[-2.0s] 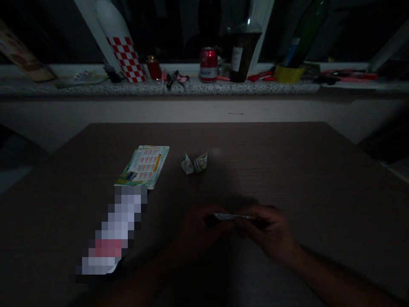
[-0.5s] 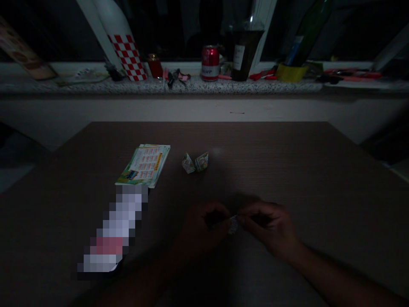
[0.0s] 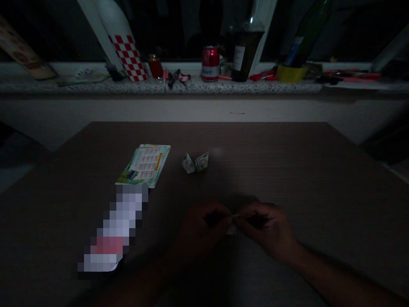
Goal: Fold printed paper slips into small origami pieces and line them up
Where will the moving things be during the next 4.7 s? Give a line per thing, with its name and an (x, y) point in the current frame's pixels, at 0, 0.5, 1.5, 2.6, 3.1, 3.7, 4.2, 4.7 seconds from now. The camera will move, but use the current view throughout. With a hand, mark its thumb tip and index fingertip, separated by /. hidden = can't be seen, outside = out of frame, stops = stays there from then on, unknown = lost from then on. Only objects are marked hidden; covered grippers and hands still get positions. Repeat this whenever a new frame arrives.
printed origami paper slip: (233, 223) (232, 215) (233, 211) (225, 203) (235, 209) (237, 206) (235, 207) (233, 209)
left hand: (232, 220)/(232, 223) (230, 216)/(232, 216) (232, 217)/(232, 218) (227, 210)/(213, 203) (232, 212)/(229, 209) (234, 218)/(234, 219) (231, 218)/(231, 219) (231, 216)/(230, 217)
right hand: (235, 220)/(236, 224) (232, 219)/(234, 221) (237, 215)/(241, 222) (236, 219)/(238, 200) (239, 211)/(238, 211) (235, 217)/(237, 219) (232, 223)/(235, 221) (233, 217)/(235, 217)

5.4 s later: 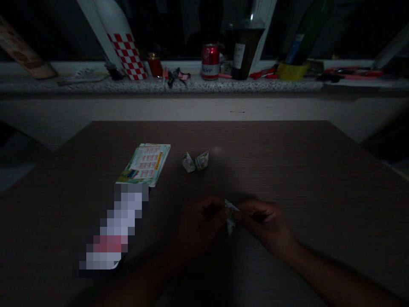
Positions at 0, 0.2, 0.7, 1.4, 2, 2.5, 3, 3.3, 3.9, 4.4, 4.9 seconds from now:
printed origami paper slip: (231, 215) (231, 218) (231, 217) (231, 206) (235, 208) (244, 213) (241, 219) (245, 226) (247, 234) (239, 235) (231, 212)
left hand: (230, 212)/(231, 214) (229, 211)/(228, 210) (227, 208)/(226, 210) (229, 206)/(231, 200) (231, 210)/(237, 201) (238, 225)/(245, 211) (234, 211)/(235, 213) (238, 224)/(238, 222) (245, 235)/(232, 230) (250, 257)/(247, 225) (230, 225)/(225, 224)
right hand: (234, 215)/(231, 216) (234, 215)/(232, 219) (233, 216)/(229, 214) (232, 221)/(229, 203) (240, 212)/(226, 196) (240, 213)/(233, 203) (237, 215)/(238, 209) (235, 222)/(241, 222) (232, 235)/(243, 229) (240, 234)/(249, 222) (243, 223)/(240, 220)

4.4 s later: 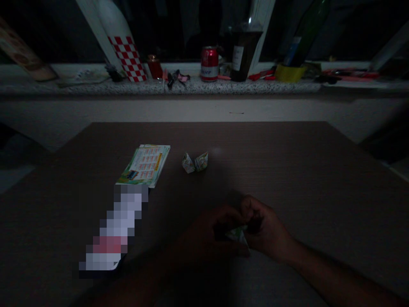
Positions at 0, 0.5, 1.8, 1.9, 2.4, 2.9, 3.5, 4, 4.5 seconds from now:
printed origami paper slip: (238, 235) (231, 213) (235, 214) (234, 212) (233, 221) (233, 224) (232, 222) (231, 219) (231, 218)
left hand: (249, 257)/(246, 225) (230, 226)/(224, 224) (229, 212)/(230, 215) (228, 210)/(229, 213) (231, 211)/(235, 235) (233, 214)/(233, 236) (231, 213)/(227, 230) (229, 204)/(226, 225) (229, 202)/(230, 221)
right hand: (240, 234)/(248, 222) (242, 223)/(239, 220) (236, 216)/(237, 219) (237, 215)/(236, 216) (236, 219)/(233, 221) (234, 220)/(232, 224) (232, 220)/(240, 239) (233, 213)/(237, 231) (232, 205)/(234, 221)

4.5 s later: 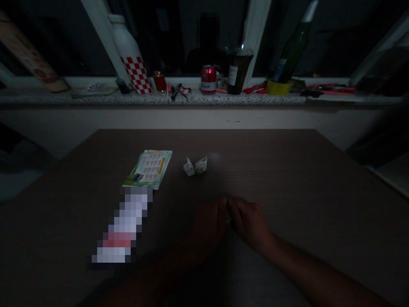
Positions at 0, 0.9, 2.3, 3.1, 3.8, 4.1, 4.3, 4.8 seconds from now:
printed origami paper slip: (228, 215) (231, 220) (230, 207) (228, 208) (230, 205) (229, 209) (229, 212) (235, 224)
left hand: (226, 200)/(227, 218) (227, 205)/(226, 224) (227, 205)/(229, 214) (226, 202)/(225, 217) (228, 204)/(226, 218) (228, 204)/(227, 214) (228, 206)/(226, 215) (231, 212)/(226, 225)
right hand: (229, 204)/(230, 218) (237, 210)/(235, 227) (232, 203)/(228, 208) (232, 206)/(230, 212) (230, 207)/(234, 221) (232, 208)/(236, 220) stops

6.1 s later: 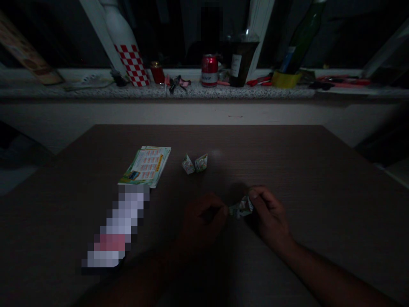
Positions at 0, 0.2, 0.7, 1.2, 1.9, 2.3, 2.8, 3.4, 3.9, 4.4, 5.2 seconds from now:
printed origami paper slip: (242, 208) (244, 206) (250, 215) (242, 222) (236, 215) (231, 211) (238, 210) (235, 214) (234, 218) (234, 218) (234, 223)
left hand: (226, 208)/(226, 216) (231, 217)/(232, 223) (246, 241)/(246, 244) (240, 219)/(235, 230) (236, 213)/(229, 224) (231, 209)/(228, 219) (230, 211)/(230, 209) (233, 216)/(234, 217) (232, 217)/(233, 220) (228, 220)/(230, 220) (229, 227)/(228, 225)
right hand: (251, 192)/(246, 200) (257, 189)/(252, 196) (258, 194)/(253, 201) (245, 203)/(241, 206) (241, 213)/(248, 234) (245, 206)/(245, 218) (240, 213)/(236, 210) (239, 218)/(235, 219) (237, 218)/(236, 219) (236, 221)/(234, 220) (239, 228)/(235, 229)

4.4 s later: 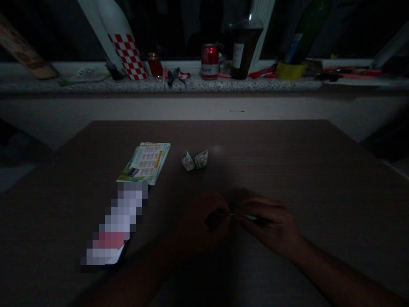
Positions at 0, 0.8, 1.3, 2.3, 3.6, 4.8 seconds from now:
printed origami paper slip: (235, 216) (234, 222) (237, 219) (237, 213) (235, 206) (231, 203)
left hand: (228, 218)/(231, 218) (229, 225)/(228, 223) (232, 222)/(235, 219) (231, 215)/(233, 218) (230, 207)/(228, 206) (231, 212)/(231, 201)
right hand: (237, 219)/(234, 218) (240, 226)/(236, 228) (241, 221)/(239, 223) (239, 214)/(238, 214) (246, 205)/(243, 206) (246, 205)/(243, 196)

